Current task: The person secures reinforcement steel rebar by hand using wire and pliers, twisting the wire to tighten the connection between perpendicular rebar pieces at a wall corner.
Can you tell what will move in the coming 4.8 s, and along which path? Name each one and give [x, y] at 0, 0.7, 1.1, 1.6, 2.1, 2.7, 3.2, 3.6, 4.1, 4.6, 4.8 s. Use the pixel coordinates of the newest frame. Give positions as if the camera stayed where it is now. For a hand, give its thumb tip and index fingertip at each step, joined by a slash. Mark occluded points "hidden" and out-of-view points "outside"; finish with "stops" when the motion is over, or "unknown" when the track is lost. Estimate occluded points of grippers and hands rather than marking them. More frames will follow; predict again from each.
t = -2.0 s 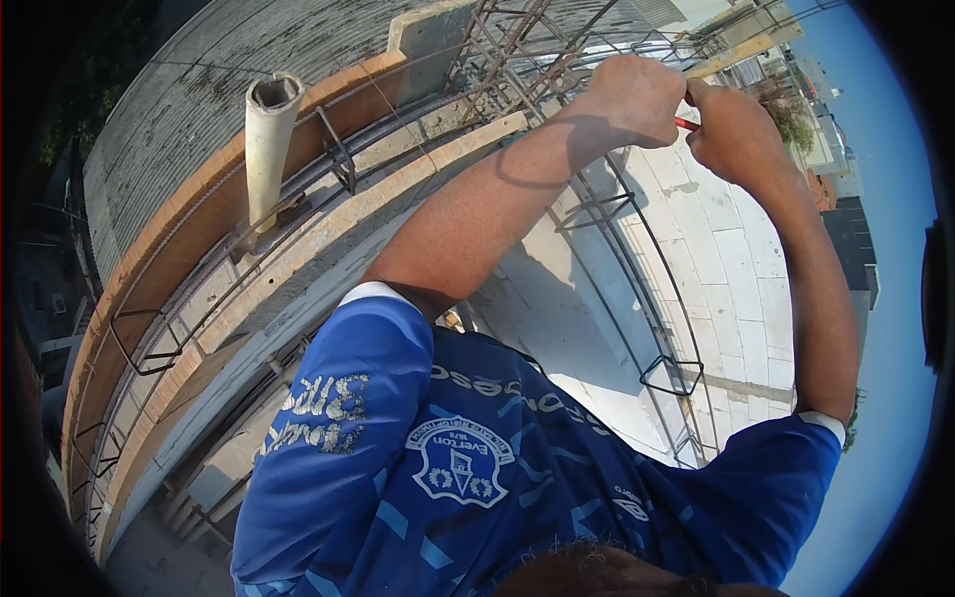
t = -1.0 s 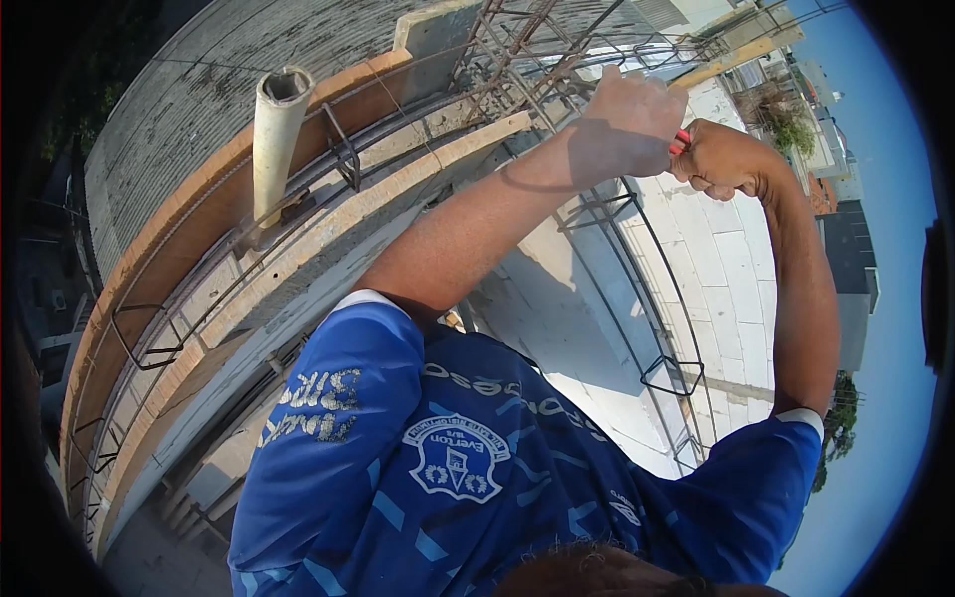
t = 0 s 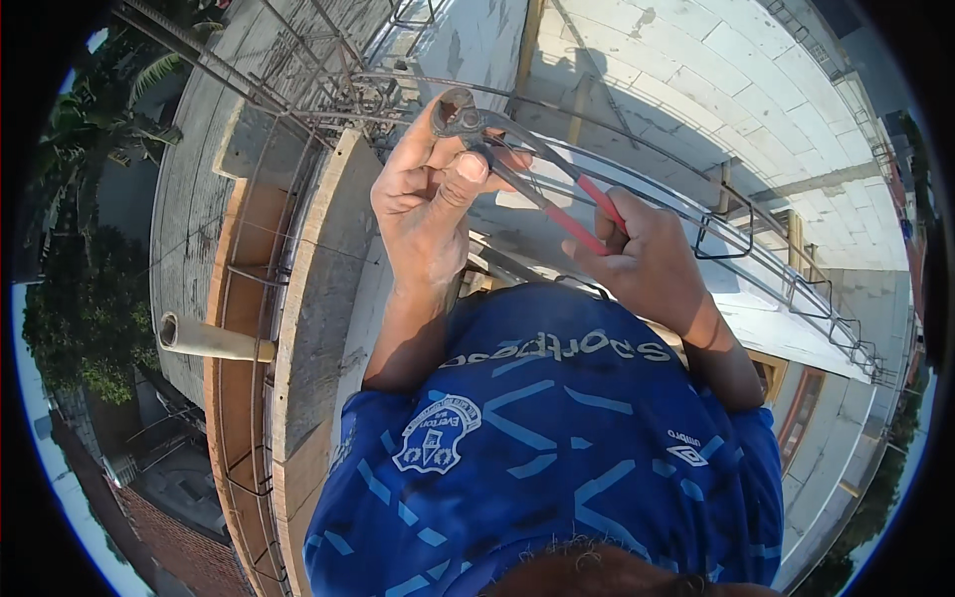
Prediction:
red-handled pincers: [531, 167] [545, 230] [581, 251] [676, 248] [744, 194] [808, 270] [730, 319] [736, 263] [740, 245] [740, 244] [738, 259]
thin tie wire: hidden hidden hidden [391, 63] [529, 101] [532, 98] [530, 93] [523, 94] [528, 92] [562, 164] [610, 261]
left hand: [469, 155]/[462, 100] [521, 222]/[525, 195] [542, 194]/[538, 182] [430, 55]/[427, 51] [555, 93]/[546, 98] [555, 97]/[546, 101] [555, 91]/[554, 88] [548, 94]/[548, 92] [550, 91]/[548, 92] [576, 166]/[572, 145] [618, 268]/[614, 257]
right hand: [578, 257]/[613, 243] [554, 310]/[588, 289] [609, 295]/[597, 306] [654, 313]/[664, 313] [743, 252]/[761, 239] [782, 290]/[769, 282] [720, 352]/[720, 355] [726, 310]/[747, 292] [728, 288]/[752, 267] [729, 281]/[751, 266] [731, 301]/[744, 291]

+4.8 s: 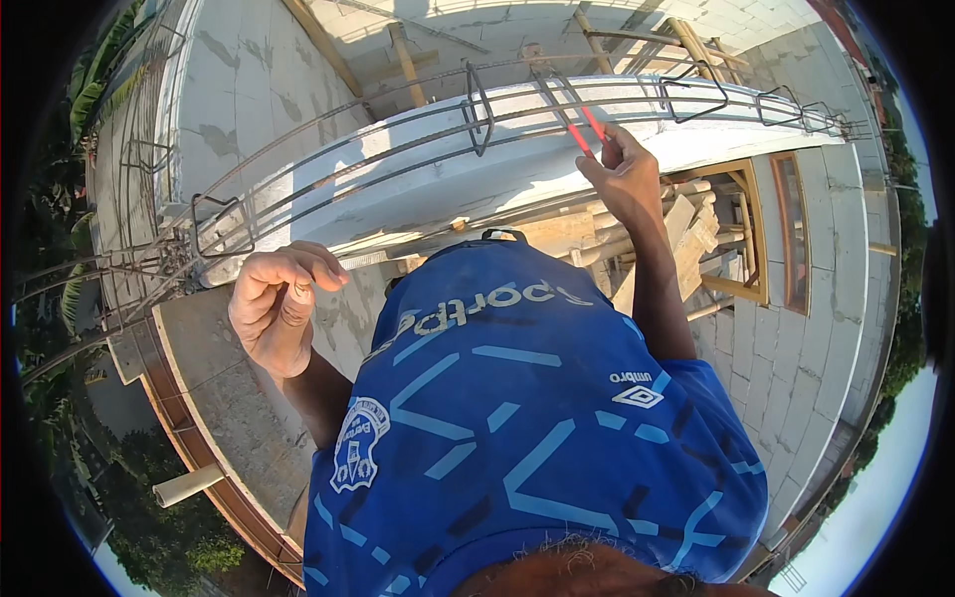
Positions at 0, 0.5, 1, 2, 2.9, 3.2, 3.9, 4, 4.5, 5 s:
red-handled pincers: [566, 107] [771, 198] [861, 141] [843, 104] [796, 103] [804, 111] [755, 120] [757, 121] [739, 131] [739, 131]
thin tie wire: [293, 287] [299, 224] [326, 98] [312, 115] [304, 120] [304, 120] [294, 133] [293, 127] [305, 140] [271, 216]
left hand: [303, 286]/[302, 275] [312, 222]/[315, 212] [333, 91]/[331, 97] [327, 92]/[323, 100] [322, 93]/[317, 101] [321, 93]/[315, 101] [315, 99]/[310, 104] [312, 97]/[308, 101] [326, 100]/[315, 93] [282, 224]/[289, 214]
right hand: [585, 158]/[601, 136] [760, 226]/[749, 220] [819, 145]/[820, 131] [804, 105]/[804, 94] [762, 125]/[758, 116] [785, 138]/[783, 132] [723, 141]/[723, 136] [722, 139]/[724, 135] [744, 134]/[757, 145] [368, 215]/[358, 182]

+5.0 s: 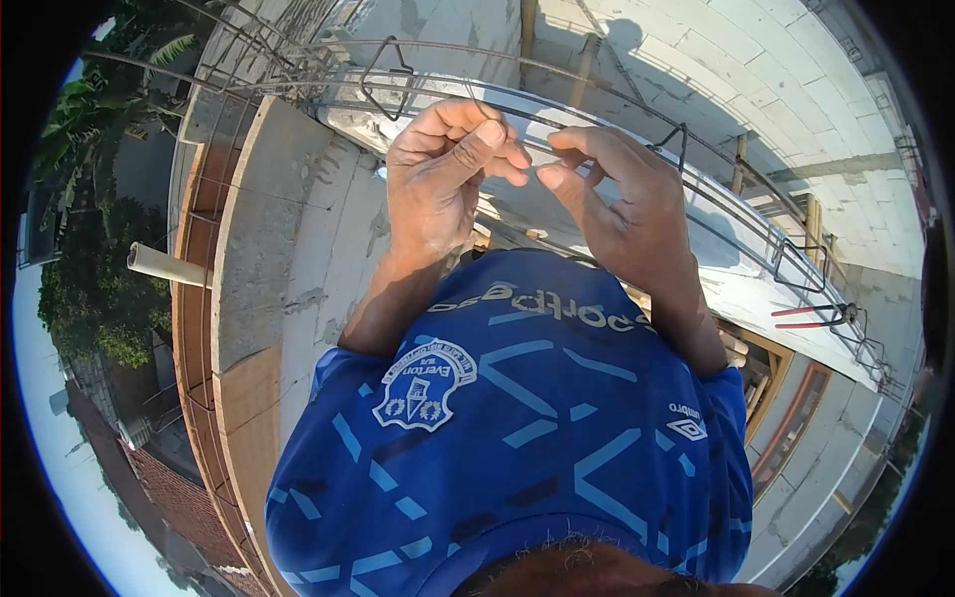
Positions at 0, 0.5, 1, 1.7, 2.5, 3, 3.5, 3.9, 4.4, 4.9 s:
thin tie wire: [480, 110] [459, 168] [440, 166] [395, 144] [269, 75] [261, 66] [266, 75] [257, 78] [255, 82] [250, 83]
left hand: [485, 125]/[495, 123] [438, 163]/[437, 151] [417, 166]/[411, 162] [376, 150]/[363, 152] [223, 121]/[219, 112] [230, 127]/[229, 132] [246, 94]/[258, 98] [254, 96]/[265, 100] [246, 94]/[262, 92] [253, 97]/[267, 96]
right hand: [557, 177]/[567, 147] [487, 185]/[479, 177] [456, 179]/[456, 180] [427, 142]/[432, 140] [334, 34]/[339, 34] [277, 26]/[289, 19] [277, 41]/[279, 36] [266, 55]/[261, 55] [267, 55]/[257, 60] [264, 60]/[254, 61]

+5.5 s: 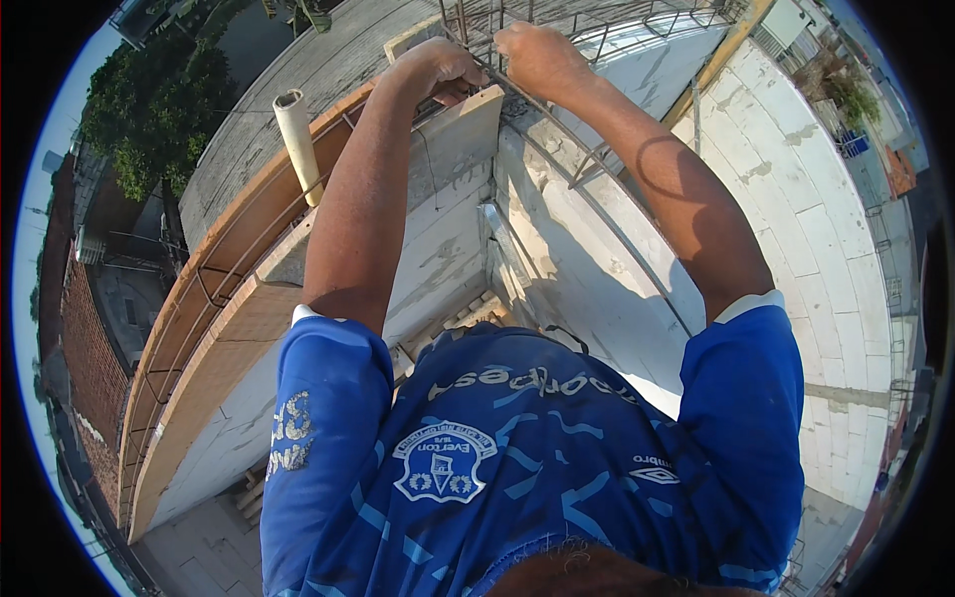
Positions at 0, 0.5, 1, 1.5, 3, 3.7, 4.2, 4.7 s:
left hand: [481, 79]/[478, 81] [468, 83]/[464, 85] [466, 73]/[453, 68] [458, 73]/[454, 68] [468, 71]/[470, 65] [473, 68]/[461, 65] [467, 61]/[469, 62] [479, 58]/[467, 51]

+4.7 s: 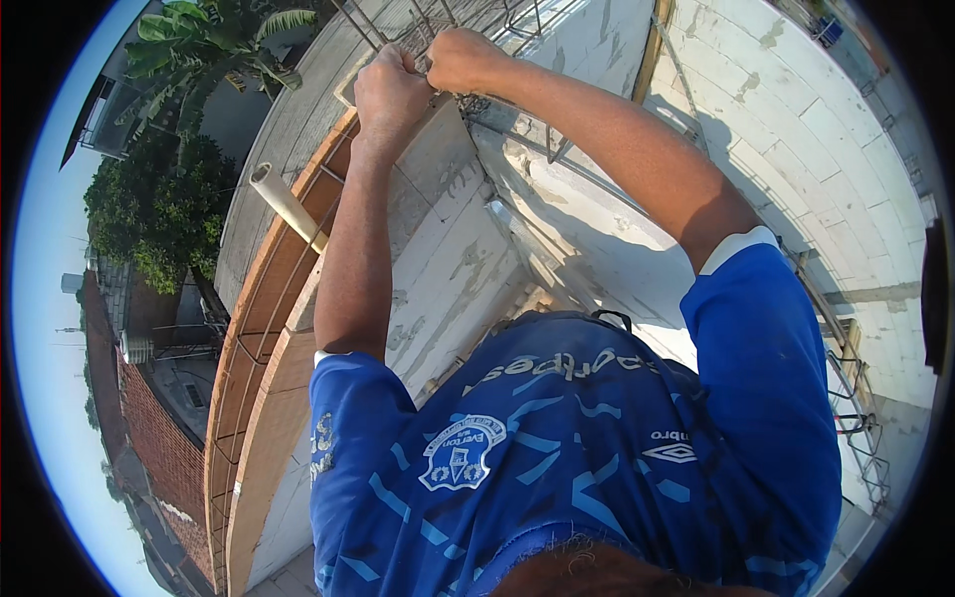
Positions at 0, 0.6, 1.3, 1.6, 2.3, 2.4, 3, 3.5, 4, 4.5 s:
thin tie wire: [421, 67] [418, 67] [422, 77] [423, 76] [396, 71] [404, 71] [419, 73] [404, 79] [431, 72] [426, 73]
left hand: [420, 73]/[407, 71] [410, 74]/[404, 60] [407, 84]/[394, 63] [406, 86]/[399, 64] [407, 73]/[394, 70] [409, 74]/[396, 68] [404, 87]/[401, 88] [418, 90]/[420, 94] [433, 76]/[429, 83] [434, 77]/[427, 83]
right hand: [441, 75]/[444, 71] [434, 70]/[446, 61] [429, 65]/[444, 70] [431, 69]/[449, 71] [428, 80]/[434, 72] [428, 77]/[438, 69] [427, 62]/[441, 52] [420, 74]/[430, 67] [445, 70]/[438, 67] [437, 65]/[418, 62]

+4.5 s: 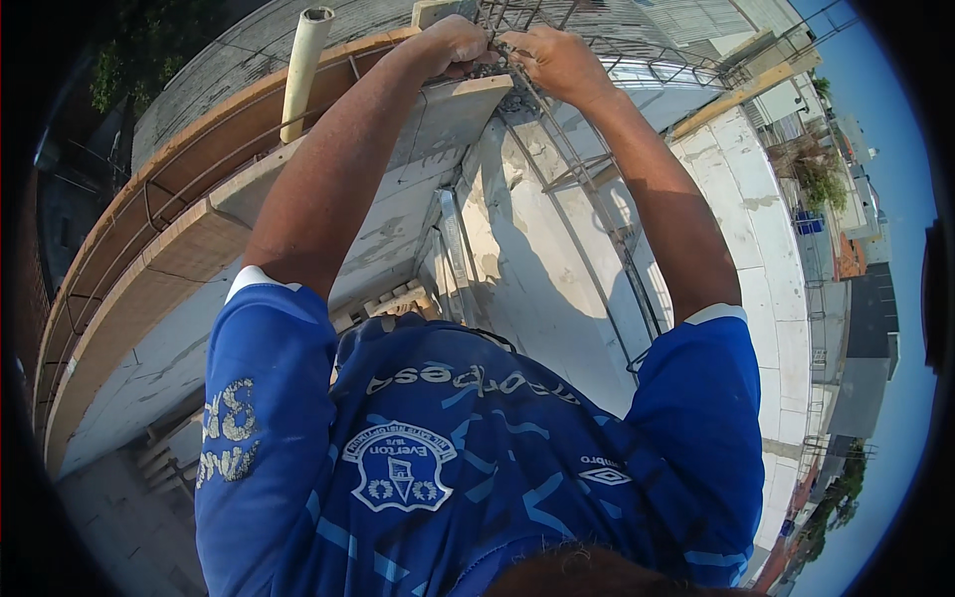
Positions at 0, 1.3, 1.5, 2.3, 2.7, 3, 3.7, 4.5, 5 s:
left hand: [498, 57]/[486, 57] [487, 61]/[475, 64] [504, 58]/[490, 63] [506, 48]/[503, 56] [502, 45]/[503, 52] [501, 42]/[500, 51] [507, 38]/[505, 49] stops
right hand: [520, 52]/[507, 37] [530, 53]/[511, 42] [533, 58]/[517, 46] [511, 55]/[523, 57] [512, 50]/[521, 50] [509, 45]/[534, 48] [523, 43]/[539, 42] [540, 53]/[514, 41] [526, 56]/[530, 51]

